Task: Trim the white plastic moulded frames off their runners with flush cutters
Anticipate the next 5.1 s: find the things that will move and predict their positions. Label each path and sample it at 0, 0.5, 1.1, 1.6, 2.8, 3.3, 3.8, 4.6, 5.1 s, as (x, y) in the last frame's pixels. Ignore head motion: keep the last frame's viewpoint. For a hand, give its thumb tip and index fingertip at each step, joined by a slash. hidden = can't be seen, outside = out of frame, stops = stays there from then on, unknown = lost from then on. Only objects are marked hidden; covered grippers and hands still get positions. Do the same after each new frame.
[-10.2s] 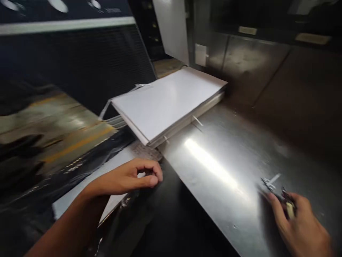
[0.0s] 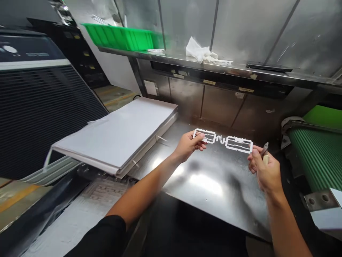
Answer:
flush cutters with cream handles: (265, 153) (251, 151) (249, 150) (247, 150) (244, 148) (234, 157) (229, 161) (234, 160) (234, 160)
white plastic moulded frames on runner: (223, 141) (219, 146) (218, 147) (218, 148) (219, 147) (208, 152) (207, 152) (210, 153) (219, 145)
left hand: (208, 134)/(203, 139) (208, 137)/(203, 138) (208, 139)/(202, 139) (208, 138)/(204, 139) (206, 134)/(202, 141) (193, 126)/(198, 139) (194, 126)/(198, 140) (200, 128)/(200, 140) (217, 156)/(217, 150)
right hand: (253, 149)/(251, 147) (243, 151)/(239, 149) (242, 150)/(238, 149) (241, 150)/(237, 150) (239, 148)/(235, 150) (226, 161)/(223, 165) (219, 163)/(219, 166) (225, 159)/(222, 161) (223, 159)/(224, 159)

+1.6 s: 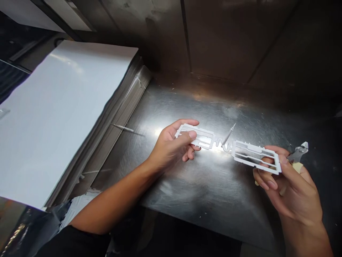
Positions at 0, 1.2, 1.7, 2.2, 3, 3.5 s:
flush cutters with cream handles: (297, 157) (294, 156) (260, 168) (247, 172) (257, 169) (256, 165)
white plastic moulded frames on runner: (226, 148) (227, 148) (204, 156) (202, 156) (209, 156) (226, 133)
left hand: (202, 132)/(196, 125) (197, 124)/(194, 129) (165, 104)/(186, 126) (162, 109)/(185, 128) (180, 110)/(189, 130) (222, 168)/(222, 144)
right hand: (278, 154)/(265, 148) (279, 155)/(264, 153) (240, 176)/(234, 177) (227, 175)/(225, 176) (238, 165)/(233, 167) (234, 163)/(236, 157)

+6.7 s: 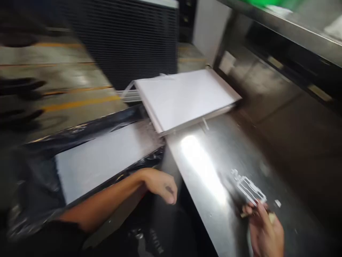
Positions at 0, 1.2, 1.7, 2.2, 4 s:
flush cutters with cream handles: (273, 213) hidden (299, 232) (296, 228) hidden
white plastic moulded frames on runner: (249, 188) (280, 211) (273, 201) (272, 198) (274, 200)
left hand: (183, 209)/(177, 205) (274, 191)/(261, 188) (276, 187)/(258, 181) (266, 202)/(268, 188) (264, 213)/(264, 200)

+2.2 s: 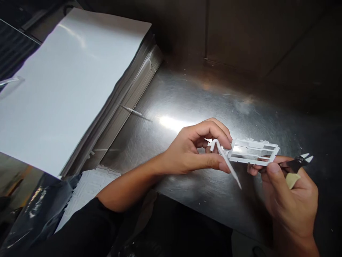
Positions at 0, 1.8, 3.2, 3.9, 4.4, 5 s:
flush cutters with cream handles: (295, 168) hidden (293, 168) (292, 163) (256, 160) (253, 159)
white plastic moulded frames on runner: (248, 152) (250, 158) (243, 146) (243, 151) (237, 139) (239, 146)
left hand: (233, 179)/(229, 153) (240, 191)/(233, 172) (236, 145)/(217, 137) (234, 168)/(230, 139) (233, 134)/(221, 143) (236, 140)/(225, 148)

